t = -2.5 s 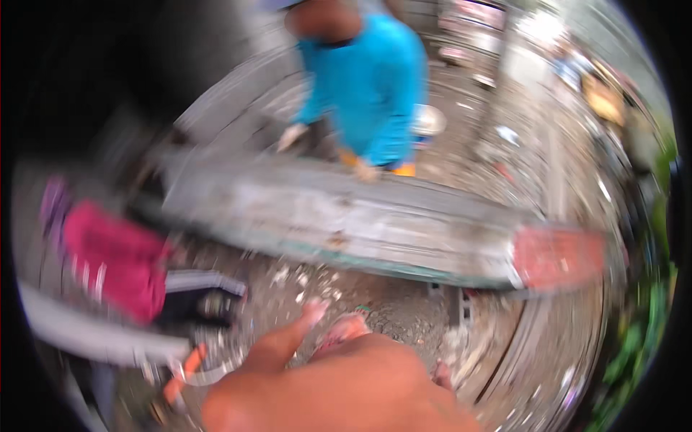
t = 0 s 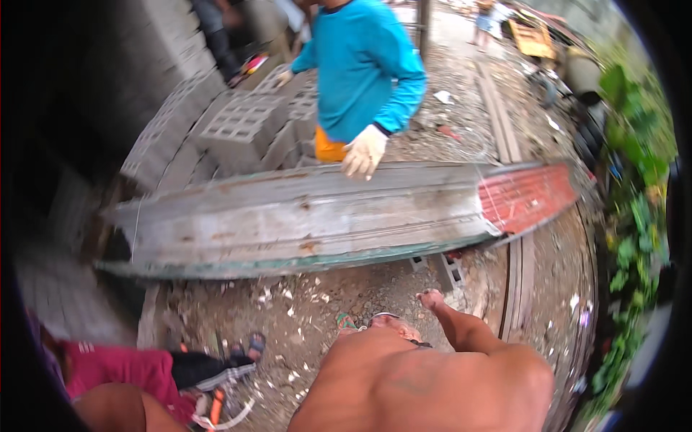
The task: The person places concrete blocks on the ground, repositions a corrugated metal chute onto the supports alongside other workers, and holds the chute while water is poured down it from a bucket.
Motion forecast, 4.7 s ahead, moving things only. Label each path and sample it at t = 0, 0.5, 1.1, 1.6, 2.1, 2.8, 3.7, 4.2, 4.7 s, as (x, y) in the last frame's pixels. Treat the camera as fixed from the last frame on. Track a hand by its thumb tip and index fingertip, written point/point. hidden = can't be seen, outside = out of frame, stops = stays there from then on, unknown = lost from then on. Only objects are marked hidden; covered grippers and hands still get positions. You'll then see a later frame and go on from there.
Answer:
right hand: (419, 294)/(424, 298) (456, 341)/(458, 347) (429, 356)/(429, 360) (437, 263)/(443, 253) (428, 280)/(430, 271) (443, 328)/(441, 332) (442, 336)/(440, 339) (460, 347)/(460, 349) (441, 357)/(441, 361)

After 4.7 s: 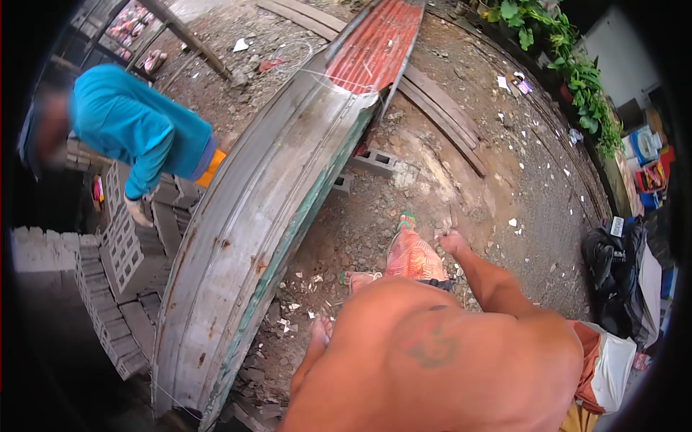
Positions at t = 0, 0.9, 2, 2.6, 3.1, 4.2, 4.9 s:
left hand: (318, 310)/(322, 313) (418, 136)/(412, 143) (437, 80)/(439, 90) (417, 36)/(418, 41) (419, 72)/(424, 81) (451, 83)/(459, 86) (416, 80)/(421, 87)
right hand: (435, 234)/(439, 235) (499, 177)/(497, 178) (508, 74)/(511, 78) outside (430, 17)/(433, 17) (423, 16)/(424, 19) (436, 20)/(439, 22)

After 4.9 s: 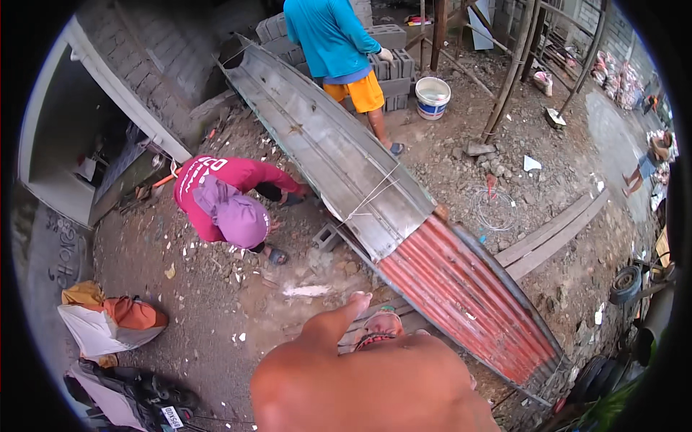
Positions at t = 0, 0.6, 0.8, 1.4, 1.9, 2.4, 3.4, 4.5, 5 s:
left hand: (369, 291)/(363, 295) (353, 302)/(347, 303) (354, 297)/(346, 300) (385, 286)/(387, 291) (499, 279)/(510, 280) (445, 305)/(432, 293) (377, 314)/(381, 318) (339, 295)/(346, 303) (363, 241)/(352, 250)
right hand: (461, 369)/(458, 372) (466, 356)/(463, 359) (463, 358)/(461, 359) (484, 341)/(476, 351) (500, 276)/(500, 263) (501, 313)/(468, 311) (460, 353)/(464, 356) (481, 356)/(478, 359) (438, 369)/(436, 373)

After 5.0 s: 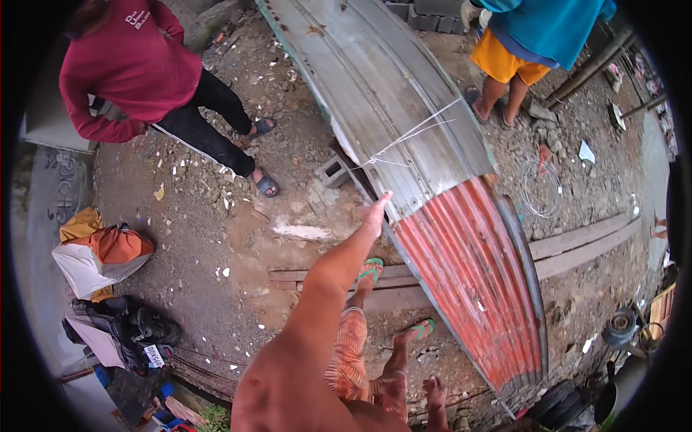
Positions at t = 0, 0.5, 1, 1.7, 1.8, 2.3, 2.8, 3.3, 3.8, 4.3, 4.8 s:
left hand: (388, 193)/(371, 197) (395, 186)/(385, 189) (402, 186)/(397, 195) (381, 190)/(372, 201) (380, 190)/(368, 202) (394, 193)/(387, 200) (364, 241)/(360, 239) (371, 259)/(360, 252) (401, 239)/(385, 219) (402, 246)/(400, 223) (394, 245)/(403, 223)
right hand: (432, 373)/(428, 374) (448, 341)/(447, 341) (431, 323)/(442, 317) (412, 298)/(425, 289) (409, 295)/(423, 284) (391, 217)/(407, 201) (392, 215)/(407, 205) (401, 213)/(414, 201) (395, 213)/(406, 199) (389, 217)/(398, 209) (385, 215)/(396, 204)

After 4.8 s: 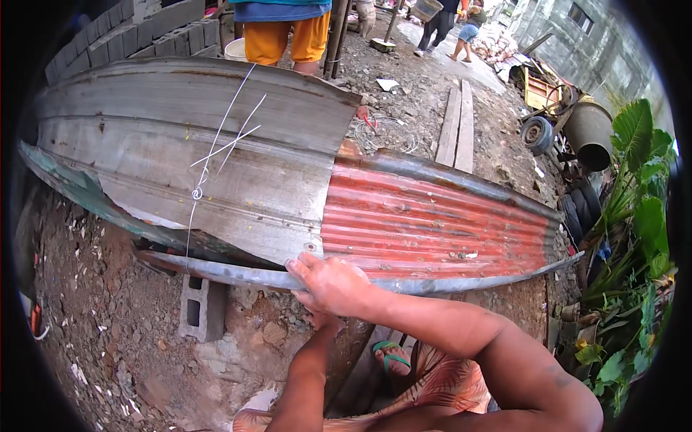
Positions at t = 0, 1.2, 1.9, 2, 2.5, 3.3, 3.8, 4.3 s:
rough gray-brown stone: (303, 333) (303, 333) (303, 333) (303, 333) (309, 333) (317, 333) (304, 337) (289, 345)
left hand: (343, 321)/(326, 295) (274, 297)/(253, 292) (290, 298)/(272, 291) (322, 305)/(303, 297) (351, 314)/(335, 298) (343, 304)/(332, 291) (324, 327)/(304, 315) (307, 314)/(294, 318)
right hand: (302, 292)/(298, 265) (307, 281)/(303, 251) (303, 275)/(300, 246) (303, 274)/(301, 247) (306, 272)/(302, 242) stops

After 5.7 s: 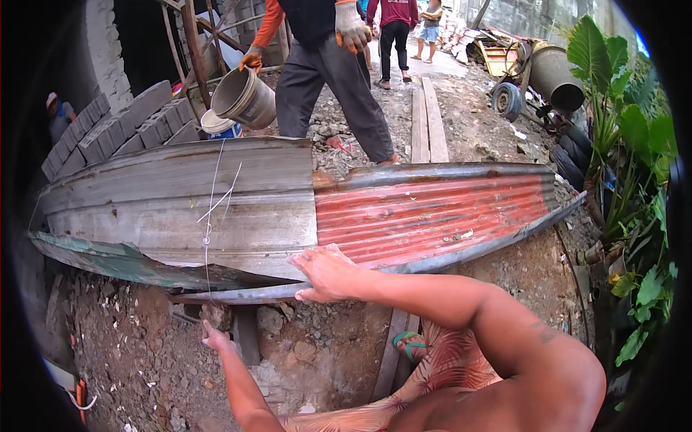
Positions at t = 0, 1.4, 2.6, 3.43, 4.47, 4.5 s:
rough gray-brown stone: (217, 315) (196, 321) (186, 338) (176, 337) stops
left hand: (203, 318)/(201, 329) (231, 320)/(220, 332) (234, 326)/(229, 328) (234, 317)/(233, 322) (226, 325)/(229, 334) (230, 319)/(231, 327)
right hand: (302, 292)/(295, 262) (308, 302)/(305, 291) (309, 292)/(305, 285) (310, 295)/(306, 288) (306, 298)/(304, 294) (311, 291)/(309, 286)

